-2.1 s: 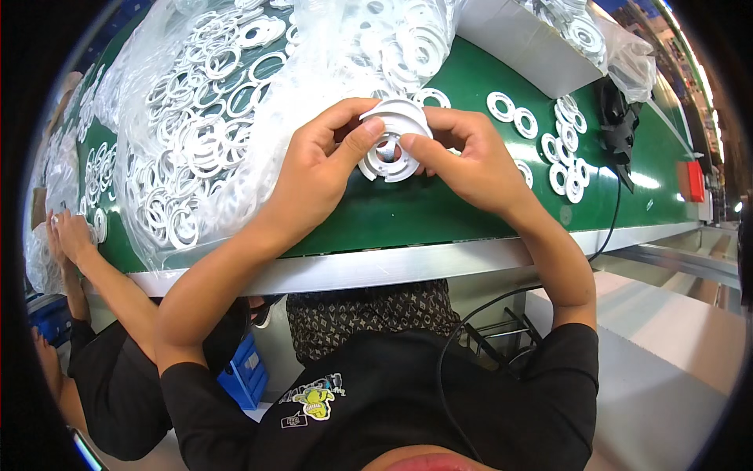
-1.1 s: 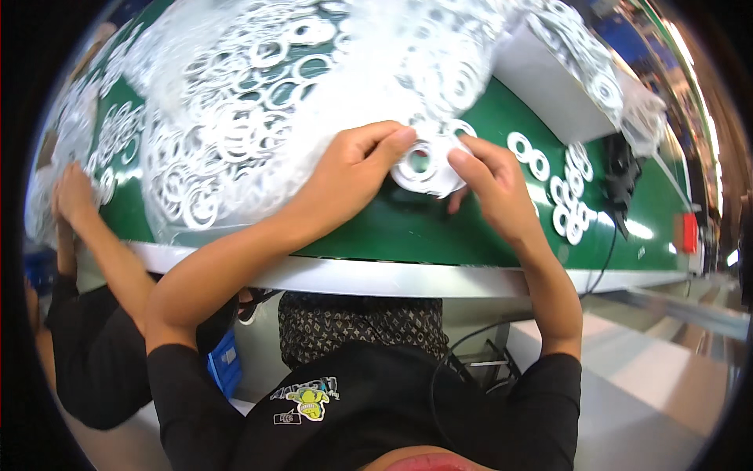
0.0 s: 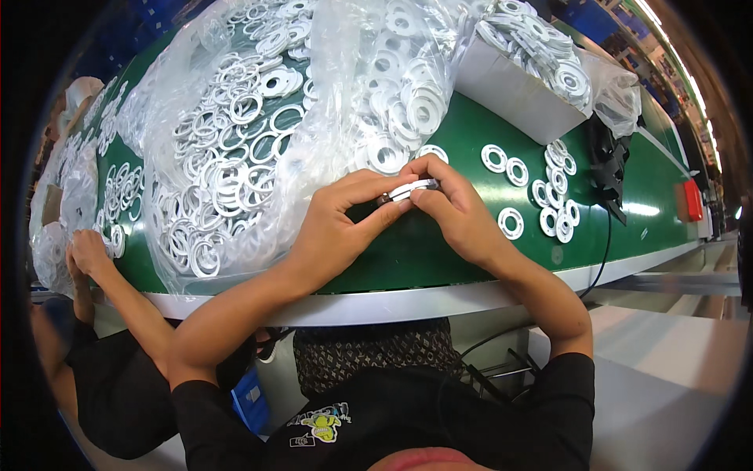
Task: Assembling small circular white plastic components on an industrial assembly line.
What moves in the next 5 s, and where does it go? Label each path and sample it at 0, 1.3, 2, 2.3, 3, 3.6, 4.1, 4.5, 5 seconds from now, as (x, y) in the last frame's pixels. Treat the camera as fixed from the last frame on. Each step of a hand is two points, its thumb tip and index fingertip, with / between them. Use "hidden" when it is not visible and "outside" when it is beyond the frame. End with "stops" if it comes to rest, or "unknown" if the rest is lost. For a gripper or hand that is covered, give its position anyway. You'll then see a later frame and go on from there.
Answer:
white plastic disc assembly: (408, 191) (403, 188) (396, 207) (396, 192) (577, 82) hidden hidden hidden hidden
small flat white ring: (494, 158) (494, 158) (494, 158) (494, 158) (494, 158) (494, 158) (494, 155) (471, 147) (455, 133)
left hand: (401, 207)/(410, 180) (383, 173)/(397, 170) (373, 176)/(389, 188) (363, 162)/(383, 168) (381, 187)/(394, 183) (292, 124)/(309, 110) (297, 116)/(293, 86) (323, 124)/(331, 100) (294, 84)/(290, 72)
right hand: (416, 195)/(403, 182) (415, 177)/(415, 179) (404, 188)/(409, 196) (393, 201)/(392, 206) (476, 125)/(458, 124) (483, 159)/(488, 130) (494, 157)/(489, 136) (479, 140)/(464, 129) (465, 132)/(454, 116)

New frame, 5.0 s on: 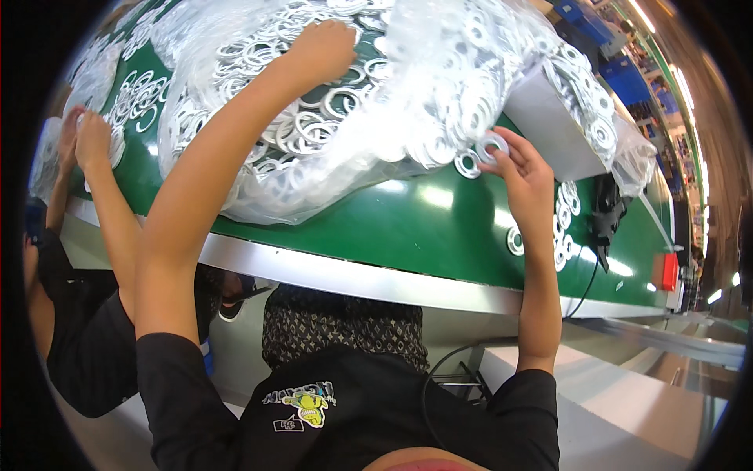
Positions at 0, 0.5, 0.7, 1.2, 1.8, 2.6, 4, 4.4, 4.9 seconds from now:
small flat white ring: (492, 147) (481, 144) (477, 144) (459, 156) (451, 152) (481, 137) (434, 186) (441, 209) (440, 190)
small flat white ring: (468, 164) (468, 164) (468, 164) (468, 164) (468, 164) (468, 164) (513, 164) hidden hidden
wide white plastic disc: hidden (349, 26) (350, 24) (347, 36) (312, 24) (423, 189) (428, 197) (440, 215) (450, 211)
left hand: (346, 50)/(346, 38) (333, 10)/(324, 14) (331, 11)/(325, 17) (325, 19)/(327, 21) (285, 14)/(291, 12) (424, 119)/(452, 161) (446, 154)/(457, 169) (465, 185)/(465, 192) (470, 186)/(473, 191)
right hand: (500, 149)/(494, 132) (496, 146)/(481, 128) (493, 146)/(476, 129) (472, 153)/(458, 140) (461, 154)/(450, 141) (491, 149)/(487, 131) (519, 160)/(514, 152) (460, 111)/(454, 92) (382, 59)/(383, 52)

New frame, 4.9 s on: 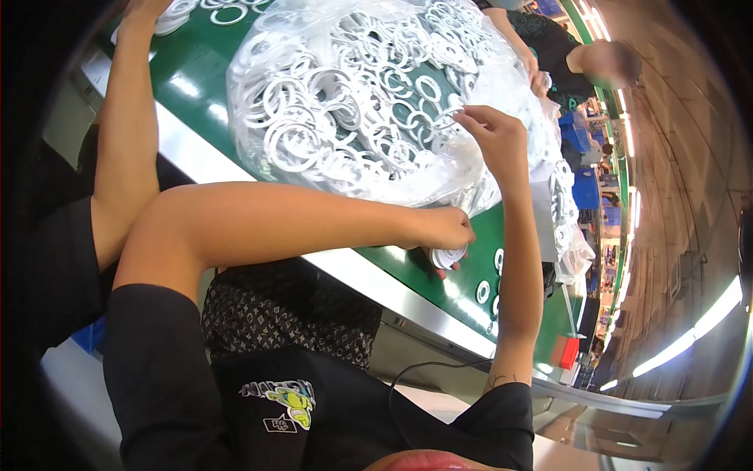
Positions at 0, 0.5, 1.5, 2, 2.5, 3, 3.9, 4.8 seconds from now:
small flat white ring: (454, 235) (465, 219) (466, 217) (464, 228) (460, 235) (453, 240) (455, 236) (466, 236)
wide white plastic disc: (447, 253) (458, 224) (457, 224) (456, 233) (452, 238) (444, 242) (463, 226) (470, 242)
thin white plastic ring: (448, 119) (493, 201) (465, 217) (464, 227) (460, 235) (453, 240) (454, 237) (466, 236)
left hand: (472, 240)/(466, 244) (487, 204)/(485, 213) (466, 202)/(465, 203) (465, 213)/(463, 216) (474, 222)/(462, 225) (468, 222)/(451, 229) (476, 222)/(464, 218) (468, 228)/(465, 223)
right hand: (460, 118)/(462, 112) (488, 217)/(506, 194) (454, 230)/(486, 216) (480, 226)/(480, 216) (472, 235)/(467, 235) (468, 237)/(457, 240) (467, 239)/(456, 239) (475, 235)/(470, 234)

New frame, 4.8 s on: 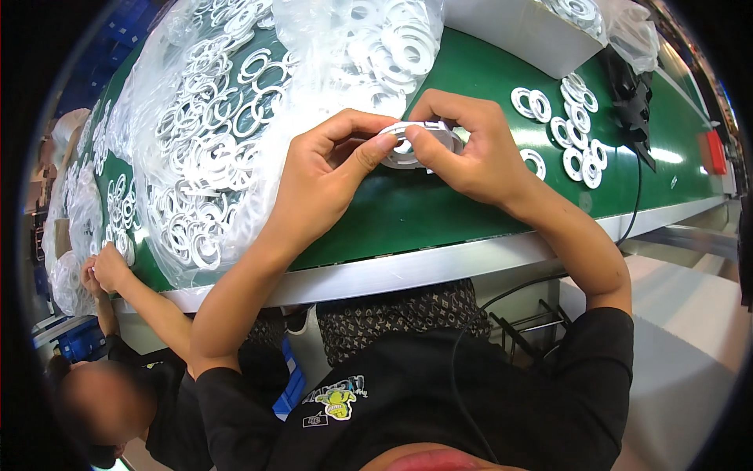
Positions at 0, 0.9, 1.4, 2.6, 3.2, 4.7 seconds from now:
small flat white ring: (407, 145) (398, 121) hidden hidden hidden hidden
wide white plastic disc: (421, 145) (409, 120) hidden hidden hidden hidden
thin white plastic ring: (407, 145) (398, 121) hidden hidden hidden hidden
small flat white ring: (540, 106) (540, 106) hidden (466, 98) (460, 69) (414, 93)
left hand: (391, 139)/(397, 127) (336, 106)/(364, 104) (374, 142)/(390, 131) (250, 60)/(267, 72) (307, 77)/(304, 52) (222, 63)/(238, 48)
right hand: (410, 135)/(418, 132) (406, 124)/(407, 138) (479, 61)/(487, 40) (470, 98)/(464, 70) (462, 76)/(455, 46) (439, 73)/(416, 74)

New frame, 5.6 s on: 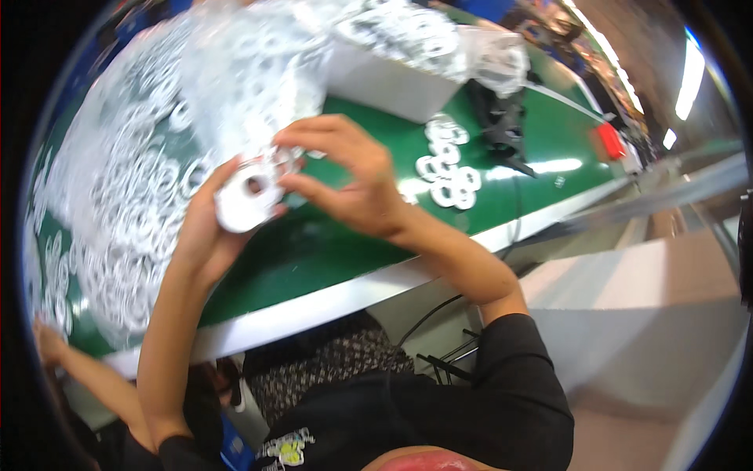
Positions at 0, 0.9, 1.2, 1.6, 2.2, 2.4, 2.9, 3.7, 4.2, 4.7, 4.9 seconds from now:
small flat white ring: (280, 162) (277, 181) (291, 183) (312, 192) (312, 195) (319, 200) (277, 174) (279, 187) (291, 189) (295, 201) (298, 199)
wide white plastic disc: (248, 195) (278, 197) (294, 195) (312, 202) (311, 203) (317, 207) (282, 186) (282, 203) (290, 208) stops
thin white plastic ring: hidden hidden hidden hidden (182, 157) (178, 152) (298, 153) (279, 187) (292, 189) (296, 200) (298, 199)
left hand: (232, 160)/(266, 158) (257, 156)/(289, 149) (277, 151)/(306, 153) (309, 164)/(331, 167) (313, 171)/(324, 167) (320, 175)/(329, 170) (248, 154)/(295, 141) (261, 176)/(291, 157) (281, 178)/(303, 167) (280, 186)/(291, 183) (283, 183)/(290, 184)
right hand: (288, 185)/(283, 139) (323, 154)/(303, 147) (323, 129)/(309, 128) (178, 168)/(187, 153) (188, 182)/(178, 155) (182, 173)/(168, 146) (294, 183)/(305, 130) (276, 217)/(286, 164) (297, 171)/(288, 161) (309, 190)/(311, 185) (311, 185)/(312, 186)

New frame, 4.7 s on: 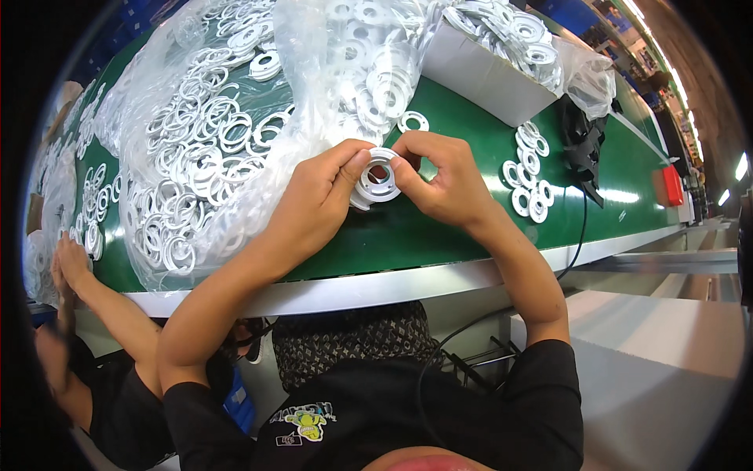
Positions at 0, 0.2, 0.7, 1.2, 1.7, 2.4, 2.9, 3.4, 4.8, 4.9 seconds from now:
small flat white ring: (378, 174) (381, 173) (390, 172) (402, 174) (384, 183) (379, 186) (378, 181) (366, 154) (379, 178) (377, 178)
wide white plastic disc: (369, 184) (373, 181) (385, 180) (397, 183) (376, 193) (370, 194) (370, 189) (364, 136) (391, 185) (389, 185)
thin white plastic ring: (379, 174) (381, 173) (390, 172) (402, 174) (384, 183) (379, 186) (378, 181) (367, 155) (379, 178) (377, 178)
left hand: (367, 156)/(376, 155) (371, 153)/(374, 156) (376, 152)/(377, 160) (386, 155)/(383, 163) (372, 162)/(377, 179) (368, 161)/(371, 181) (367, 156)/(368, 176) (348, 131)/(357, 128) (372, 156)/(376, 159) (369, 155)/(372, 162)
right hand: (395, 167)/(396, 162) (397, 162)/(396, 163) (404, 156)/(402, 161) (408, 147)/(418, 163) (390, 160)/(394, 175) (388, 165)/(397, 182) (388, 162)/(389, 171) (376, 178)/(378, 181) (390, 162)/(389, 163) (391, 159)/(389, 161)

